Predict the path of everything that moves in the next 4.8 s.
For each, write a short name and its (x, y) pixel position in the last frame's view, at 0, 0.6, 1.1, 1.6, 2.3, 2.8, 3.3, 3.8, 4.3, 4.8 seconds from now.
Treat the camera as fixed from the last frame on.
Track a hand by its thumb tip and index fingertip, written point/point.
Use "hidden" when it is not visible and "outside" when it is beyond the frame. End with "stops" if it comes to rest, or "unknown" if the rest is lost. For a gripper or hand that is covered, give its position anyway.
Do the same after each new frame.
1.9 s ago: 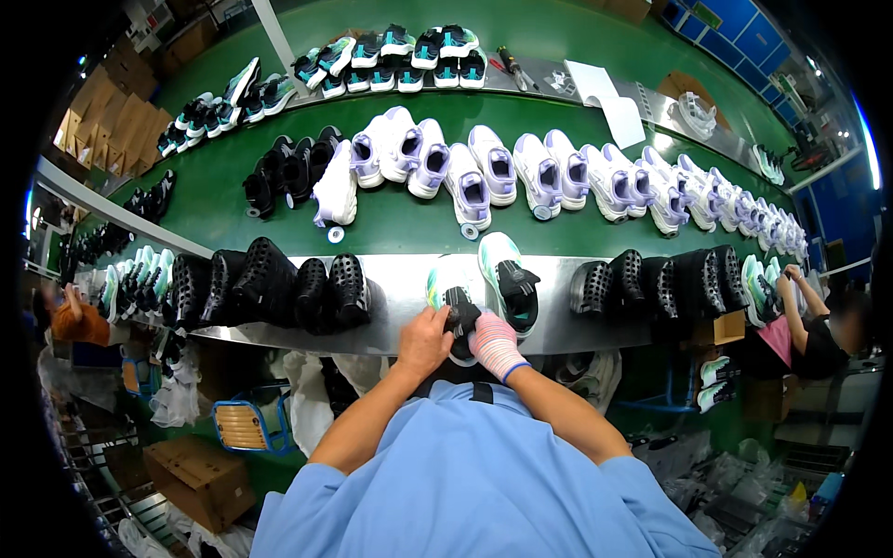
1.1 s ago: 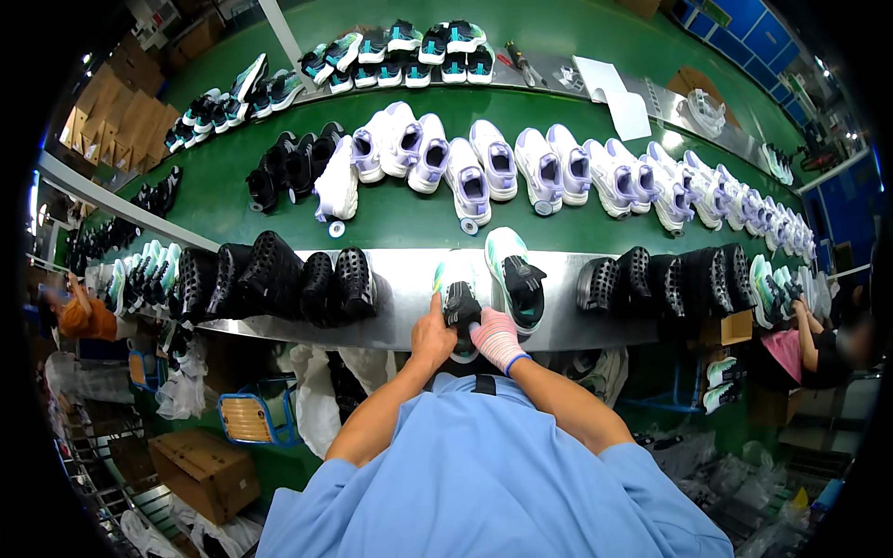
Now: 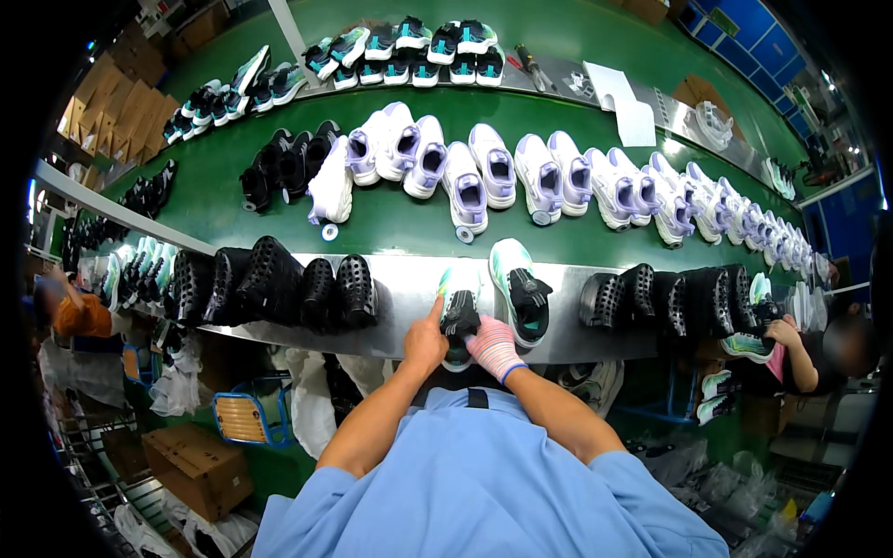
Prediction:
mint, white and black sneaker: (459, 310) (462, 312) (516, 300) (516, 300) (516, 300) (516, 300) (516, 300) (508, 308) (509, 302) (523, 301)
mint, white and black sneaker: (520, 292) (520, 292) (525, 290) (529, 286) (541, 295) (538, 295) (545, 295) (588, 297) stops
left hand: (437, 335)/(439, 296) (440, 334)/(436, 293) (519, 318)/(511, 263) (512, 305)/(513, 270) (529, 294)/(523, 262) (524, 262)/(513, 251) (534, 258)/(525, 242) (482, 355)/(455, 317) (482, 334)/(478, 295) (506, 338)/(484, 340)
right hand: (462, 334)/(476, 325) (474, 338)/(486, 331) (529, 318)/(542, 301) (529, 314)/(536, 308) (534, 319)/(540, 310) (536, 323)/(542, 320) (546, 320)/(551, 317) (527, 346)/(540, 328) (499, 332)/(510, 325) (513, 333)/(528, 316)

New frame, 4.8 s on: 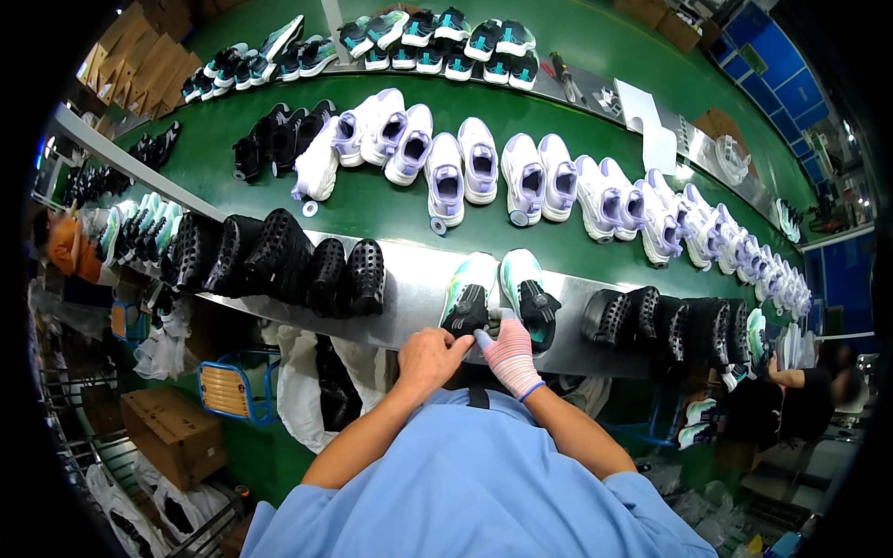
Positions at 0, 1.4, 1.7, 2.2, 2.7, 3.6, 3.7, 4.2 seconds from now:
mint, white and black sneaker: (469, 297) (471, 301) (470, 298) (473, 296) (484, 294) (487, 297) (488, 297) (495, 295)
left hand: (464, 338)/(442, 337) (458, 324)/(460, 334) (463, 328)/(465, 337) (464, 330)/(471, 338) (468, 332)/(477, 338) (474, 333)/(483, 339) stops
right hand: (475, 334)/(493, 319) (485, 318)/(481, 305) (476, 319)/(471, 307) (470, 321)/(482, 309) (474, 324)/(479, 308) (478, 325)/(483, 310) stops

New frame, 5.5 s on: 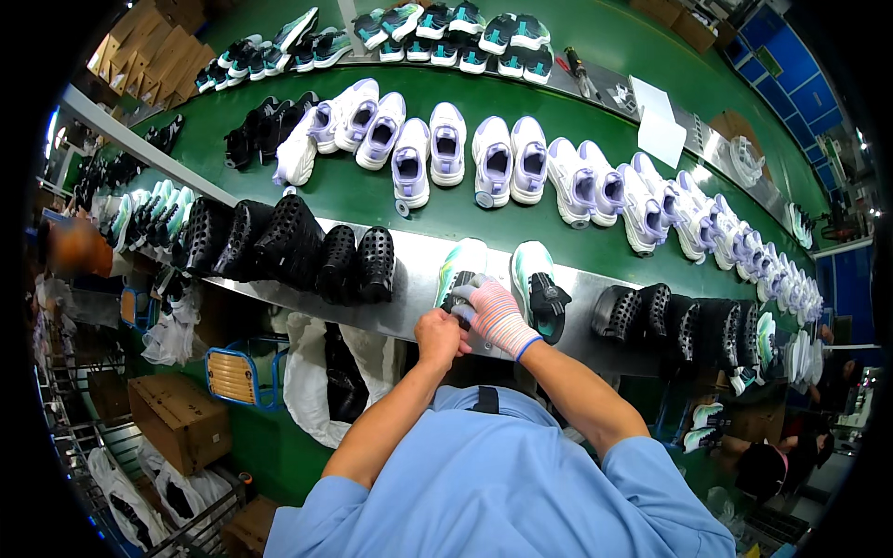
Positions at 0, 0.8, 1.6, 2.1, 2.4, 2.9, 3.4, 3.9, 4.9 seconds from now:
mint, white and black sneaker: (539, 292) (539, 292) (511, 295) (507, 301) (511, 301) (512, 300) (510, 296) (523, 301) (523, 300)
left hand: (451, 317)/(458, 325) (457, 317)/(463, 325) (499, 322)/(496, 301) (499, 318)/(496, 300) (503, 320)/(504, 298) (507, 319)/(512, 291) (533, 314)/(518, 295) (537, 326)/(528, 305) (534, 317)/(530, 331)
right hand: (455, 311)/(459, 293) (457, 312)/(463, 292) (536, 322)/(544, 290) (539, 327)/(523, 299) (542, 324)/(532, 294) (550, 318)/(529, 290) (545, 308)/(533, 289) (555, 323)/(548, 296) (550, 321)/(549, 302)

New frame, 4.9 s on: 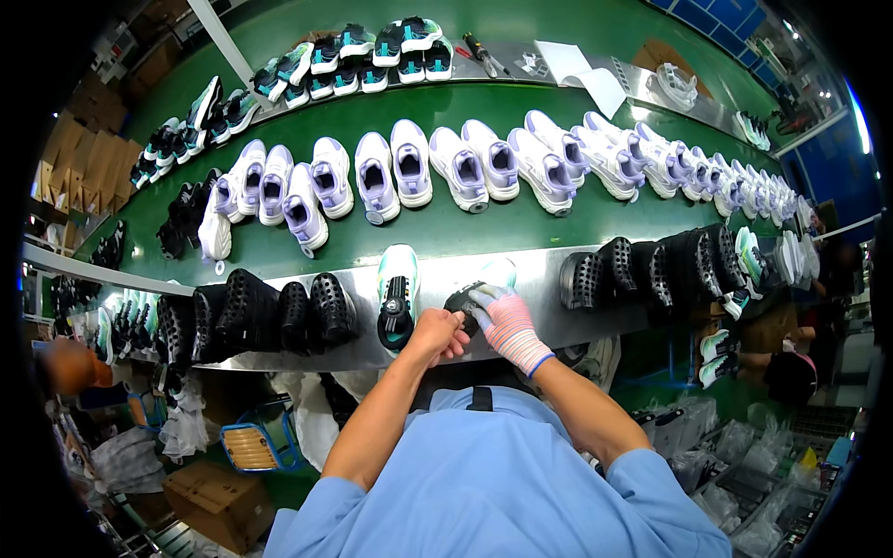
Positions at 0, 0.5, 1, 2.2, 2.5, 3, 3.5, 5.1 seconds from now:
mint, white and black sneaker: (396, 297) (396, 297) (396, 297) (396, 297) (396, 297) (396, 297) (396, 297) (460, 295)
mint, white and black sneaker: (474, 297) (480, 294) (487, 294) (497, 293) (501, 293) (505, 291) (504, 293) (504, 285)
left hand: (460, 315)/(462, 330) (466, 316)/(468, 336) (472, 316)/(475, 333) (483, 317)/(482, 331) (486, 315)/(483, 330) (492, 315)/(488, 331) (491, 316)/(491, 330) (474, 340)/(456, 310)
right hand: (476, 315)/(470, 296) (475, 313)/(486, 302) (479, 312)/(491, 300) (489, 315)/(499, 301) (491, 312)/(497, 296) (494, 311)/(503, 296) (494, 309)/(509, 298) (490, 360)/(492, 333)

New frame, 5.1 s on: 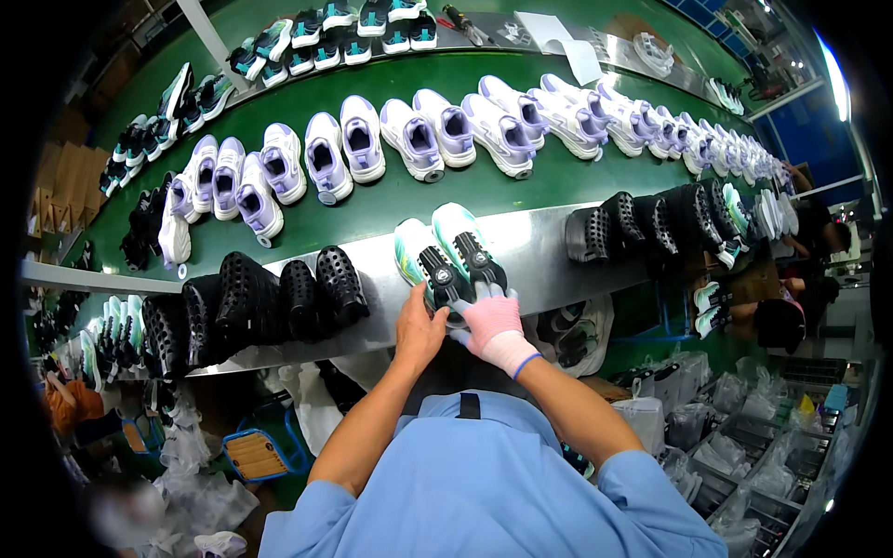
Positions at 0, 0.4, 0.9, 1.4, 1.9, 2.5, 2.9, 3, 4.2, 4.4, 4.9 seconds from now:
mint, white and black sneaker: (426, 268) (505, 356) (563, 348) (584, 313) (627, 308) (627, 308) hidden hidden hidden hidden hidden
mint, white and black sneaker: (469, 252) (553, 345) (581, 361) (596, 330) (633, 325) (633, 325) hidden hidden hidden hidden hidden
mint, white and black sneaker: (728, 255) (728, 255) (728, 255) (728, 255) (728, 255) (724, 234) (792, 202) (794, 182) (545, 233) stops
mint, white and black sneaker: (735, 247) (735, 247) (735, 247) (735, 247) (735, 247) (716, 221) (787, 196) (785, 162) (489, 266) (507, 264) (515, 254)
left hand: (443, 313)/(421, 284) (438, 339)/(435, 327) (485, 326)/(504, 281) (463, 329)/(467, 277) (473, 329)/(486, 288) (481, 332)/(497, 290) (516, 309)/(512, 288) (548, 267)/(527, 241) (467, 235)/(469, 229) (475, 225)/(476, 232) (500, 282)/(474, 228)
right hand: (462, 332)/(461, 304) (535, 405)/(542, 394) (562, 362)/(565, 365) (582, 328)/(587, 329) (657, 331)/(656, 331) (709, 239)/(709, 235) (774, 224)/(777, 212) (779, 206)/(784, 189) (489, 281)/(494, 269) (508, 266)/(512, 260) (515, 272)/(521, 265)

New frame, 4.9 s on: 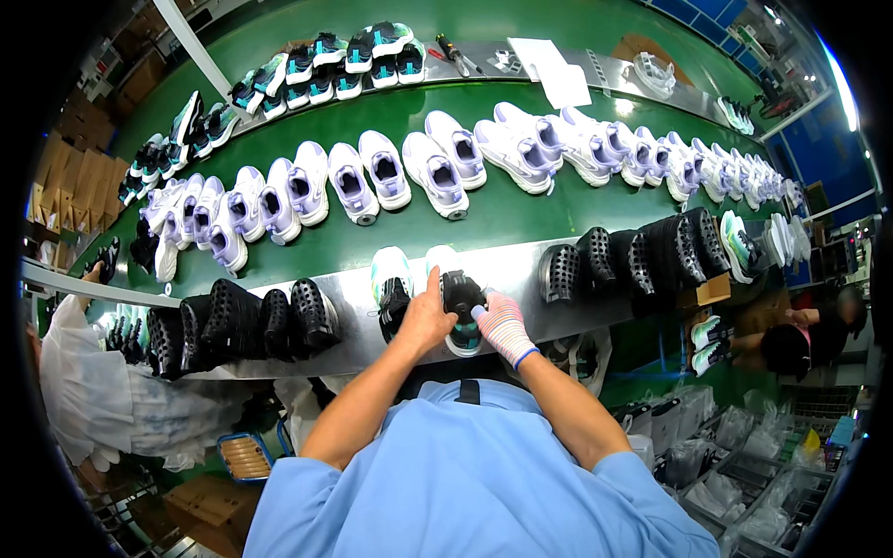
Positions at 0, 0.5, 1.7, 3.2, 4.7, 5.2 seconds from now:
mint, white and black sneaker: (393, 293) (393, 293) (376, 293) (369, 303) (332, 328) (344, 321)
left hand: (455, 321)/(432, 266) (450, 322)/(436, 275) (402, 318)/(384, 287) (416, 343)/(403, 338) (405, 333)/(389, 335) (400, 326)/(405, 333)
right hand: (473, 311)/(482, 303) (468, 326)/(478, 304) (412, 314)/(427, 303) (450, 299)/(437, 276) (427, 322)/(407, 304) (424, 316)/(401, 298)

